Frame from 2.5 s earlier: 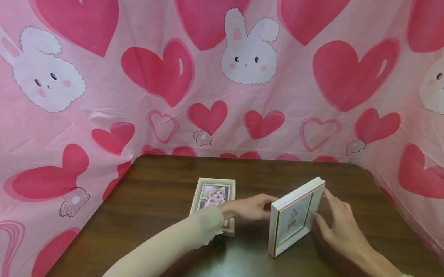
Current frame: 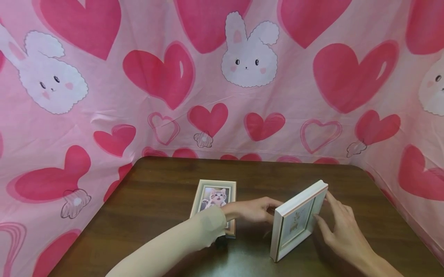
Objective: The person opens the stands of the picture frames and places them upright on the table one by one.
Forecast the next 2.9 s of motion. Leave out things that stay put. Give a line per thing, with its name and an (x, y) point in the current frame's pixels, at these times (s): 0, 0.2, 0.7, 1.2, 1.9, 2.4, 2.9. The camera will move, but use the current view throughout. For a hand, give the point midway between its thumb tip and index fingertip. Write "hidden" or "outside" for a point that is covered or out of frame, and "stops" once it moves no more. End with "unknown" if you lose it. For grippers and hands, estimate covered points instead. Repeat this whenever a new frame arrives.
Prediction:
left hand: (289, 223) (290, 221) (290, 219) (291, 218) (291, 215) (288, 214) (288, 210)

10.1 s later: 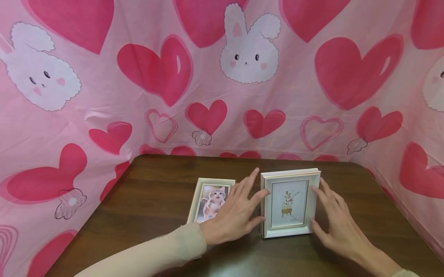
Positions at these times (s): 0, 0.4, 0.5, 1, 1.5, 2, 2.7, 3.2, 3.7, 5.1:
white picture frame with plant print: (289, 203) (290, 203) (290, 203) (290, 203) (290, 203) (292, 202) (294, 200) (296, 200) (297, 198) (298, 195)
left hand: (269, 208) (269, 208) (269, 207) (269, 207) (269, 205) (270, 203) (272, 199) (274, 198) unknown
right hand: (315, 206) (317, 204) (317, 204) (316, 204) (317, 204) (318, 205) (321, 205) (322, 205) (324, 204) (325, 201)

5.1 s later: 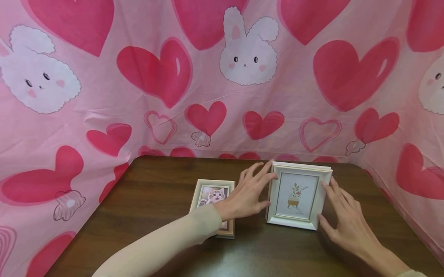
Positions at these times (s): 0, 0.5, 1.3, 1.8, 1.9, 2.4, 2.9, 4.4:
left hand: (276, 193) (277, 192) (278, 194) (274, 194) (274, 193) (268, 192) (265, 202) (254, 235)
right hand: (324, 202) (324, 201) (325, 202) (329, 202) (329, 202) (328, 202) (324, 203) (291, 219)

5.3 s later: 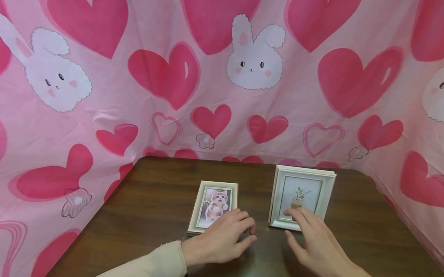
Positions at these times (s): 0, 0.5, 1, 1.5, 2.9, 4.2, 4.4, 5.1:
left hand: (254, 240) (253, 241) (250, 239) (238, 231) (207, 206) (196, 202) stops
right hand: (287, 226) (284, 225) (277, 225) (266, 223) (244, 209) (234, 207) (233, 208) (231, 211)

